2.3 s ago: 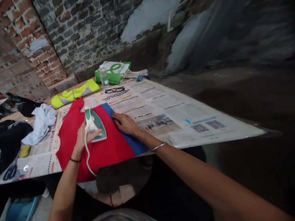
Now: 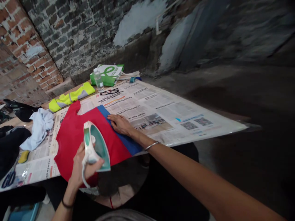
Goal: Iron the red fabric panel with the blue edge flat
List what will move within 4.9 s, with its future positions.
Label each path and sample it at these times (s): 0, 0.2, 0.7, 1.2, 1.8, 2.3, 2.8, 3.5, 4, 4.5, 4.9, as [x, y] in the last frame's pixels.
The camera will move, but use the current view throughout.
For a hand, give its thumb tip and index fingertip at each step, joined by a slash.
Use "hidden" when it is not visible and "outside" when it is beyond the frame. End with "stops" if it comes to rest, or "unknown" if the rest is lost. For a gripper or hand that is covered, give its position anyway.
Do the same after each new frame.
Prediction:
white and teal clothes iron: [95, 147] [93, 161] [89, 121] [108, 136] [97, 133] [71, 154] [65, 136] [65, 136] [76, 168] [99, 126] [98, 132]
left hand: [100, 167]/[95, 152] [96, 175]/[92, 159] [93, 125]/[89, 119] [120, 145]/[111, 135] [104, 142]/[98, 133] [75, 161]/[70, 152] [69, 140]/[65, 134] [69, 138]/[64, 133] [77, 182]/[73, 168] [106, 132]/[100, 125] [107, 140]/[100, 132]
right hand: [111, 122]/[105, 120] [111, 122]/[105, 120] [112, 123]/[106, 120] [113, 122]/[105, 120] [113, 122]/[106, 120] [106, 127]/[107, 120] [105, 126]/[106, 120] [106, 126]/[106, 120] [105, 125]/[106, 119] [110, 121]/[106, 119] [111, 121]/[105, 119]

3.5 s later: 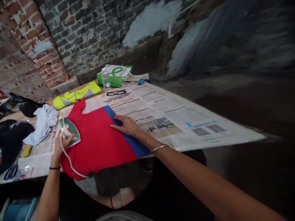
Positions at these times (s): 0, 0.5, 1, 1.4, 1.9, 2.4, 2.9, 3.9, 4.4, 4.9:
white and teal clothes iron: [69, 132] [79, 165] [105, 124] [104, 130] [109, 128] [99, 139] [94, 136] [103, 120] [96, 168] [69, 131]
left hand: [73, 134]/[68, 129] [80, 178]/[76, 164] [112, 131]/[106, 123] [113, 138]/[106, 130] [118, 133]/[110, 124] [105, 148]/[100, 139] [99, 142]/[94, 134] [113, 124]/[105, 118] [101, 188]/[94, 168] [74, 133]/[69, 128]
right hand: [110, 125]/[111, 119] [110, 124]/[111, 118] [116, 120]/[111, 119] [116, 120]/[111, 118] [117, 121]/[111, 119] stops

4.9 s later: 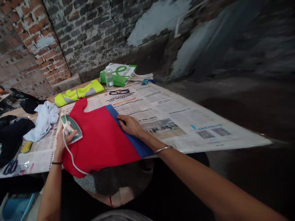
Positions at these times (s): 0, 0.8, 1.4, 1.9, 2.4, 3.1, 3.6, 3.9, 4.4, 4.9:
white and teal clothes iron: [71, 129] [74, 152] [75, 154] [95, 126] [98, 120] [101, 113] [114, 160] [81, 160] [69, 130] [75, 161]
left hand: [75, 131]/[70, 125] [77, 162]/[73, 150] [78, 163]/[73, 152] [99, 132]/[94, 124] unknown

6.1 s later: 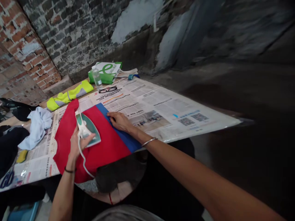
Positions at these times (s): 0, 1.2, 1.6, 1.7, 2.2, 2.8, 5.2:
white and teal clothes iron: [87, 130] [94, 118] [95, 141] [94, 155] [66, 139] [73, 159] [64, 141]
left hand: [93, 135]/[87, 127] [100, 121]/[94, 116] [99, 150]/[94, 139] [97, 169]/[92, 154] [69, 143]/[64, 136] [77, 169]/[72, 160] [69, 145]/[63, 137]

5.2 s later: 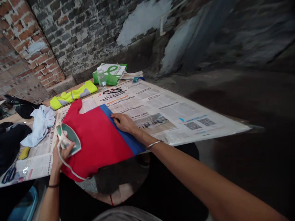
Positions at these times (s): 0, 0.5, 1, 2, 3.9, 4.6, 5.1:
white and teal clothes iron: [68, 139] [70, 150] [68, 139] [91, 136] hidden [98, 152] [89, 121]
left hand: [72, 143]/[66, 135] [74, 155]/[68, 145] [73, 143]/[66, 136] [97, 144]/[91, 135] unknown

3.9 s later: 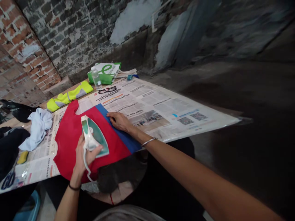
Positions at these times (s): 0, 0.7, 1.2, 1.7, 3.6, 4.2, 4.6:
white and teal clothes iron: hidden [95, 153] [85, 122] [99, 144] [68, 158] [62, 135] [69, 159]
right hand: [110, 119]/[103, 117] [109, 119]/[103, 117] [109, 119]/[103, 118] [109, 118]/[103, 117] [109, 119]/[104, 118] [103, 122]/[104, 118] [104, 122]/[103, 117]

